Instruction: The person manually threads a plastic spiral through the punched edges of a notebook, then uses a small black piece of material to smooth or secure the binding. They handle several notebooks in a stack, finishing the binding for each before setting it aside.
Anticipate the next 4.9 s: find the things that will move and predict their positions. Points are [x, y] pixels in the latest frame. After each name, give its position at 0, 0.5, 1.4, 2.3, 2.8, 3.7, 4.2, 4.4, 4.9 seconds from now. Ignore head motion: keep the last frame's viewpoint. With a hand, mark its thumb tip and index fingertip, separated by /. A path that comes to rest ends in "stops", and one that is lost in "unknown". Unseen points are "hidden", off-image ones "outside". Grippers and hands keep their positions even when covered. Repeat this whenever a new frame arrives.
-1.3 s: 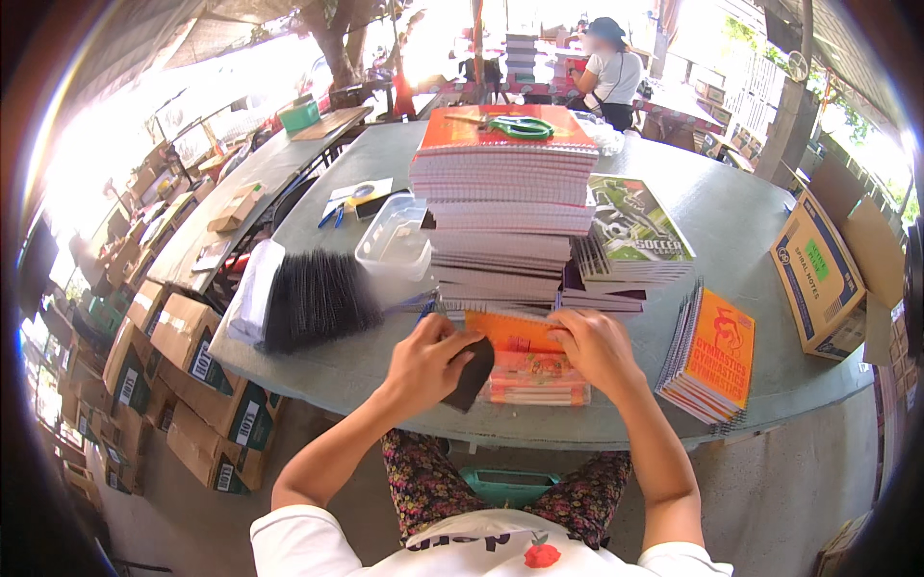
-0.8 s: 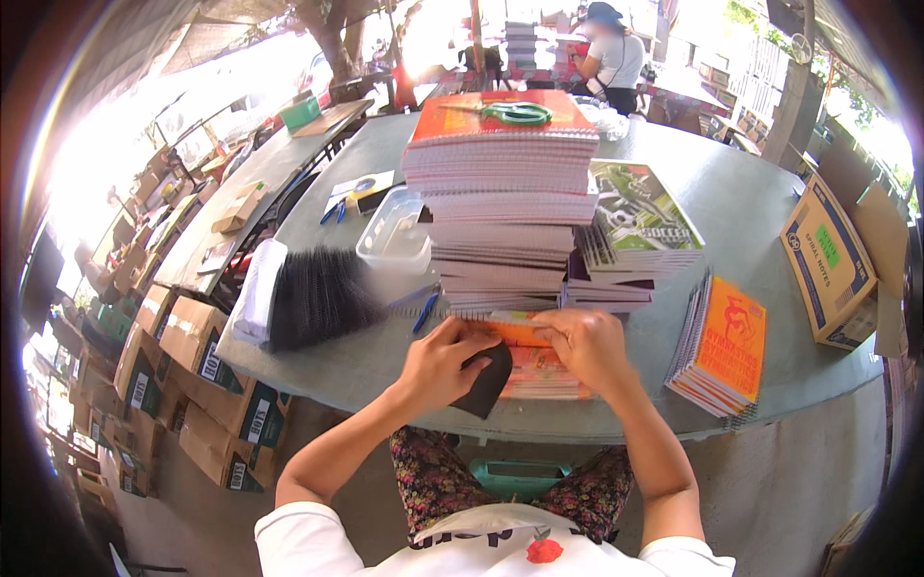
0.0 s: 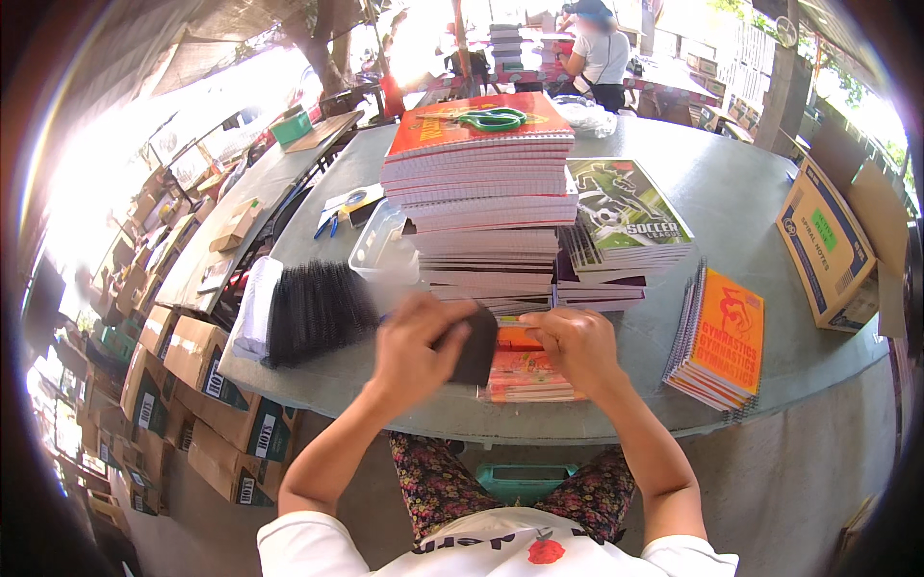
orange spiral notebook: [508, 336] [526, 331] [529, 327] [514, 328] [504, 340] [677, 351] [740, 317] [749, 316] [729, 325]
small black piece of material: [472, 346] [495, 365] [536, 323] [414, 389] stops
left hand: [465, 338]/[471, 318] [489, 339]/[499, 319] [508, 306]/[504, 275] [411, 368]/[407, 352] [584, 343]/[591, 325] [661, 450]/[696, 410] [732, 419]/[764, 394] [714, 366]/[714, 325] [710, 341]/[686, 310]
right hand: [539, 335]/[527, 321] [558, 335]/[550, 315] [572, 334]/[560, 331] [570, 322]/[565, 310] [575, 344]/[570, 333] [705, 402]/[706, 359] [771, 341]/[778, 309] [777, 345]/[783, 311] [753, 349]/[759, 330]

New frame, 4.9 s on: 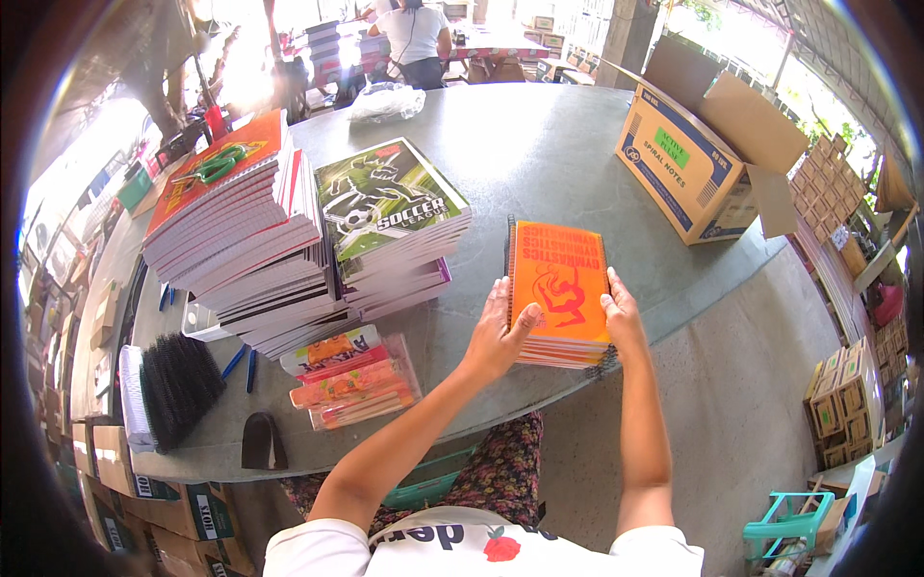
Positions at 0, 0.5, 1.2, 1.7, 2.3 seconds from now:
orange spiral notebook: [559, 281] [558, 278] [620, 278] [630, 275] [661, 238]
stack of orange spiral notebooks: [557, 309] [557, 301] [601, 288] [618, 284] [648, 254]
left hand: [534, 308]/[505, 279] [497, 282]/[502, 275] [608, 302]/[564, 298] [612, 296]/[577, 287] [623, 264]/[610, 256]
right hand: [603, 295]/[607, 271] [623, 267]/[588, 269] [654, 253]/[627, 265] [698, 289]/[663, 290] [741, 246]/[722, 245]

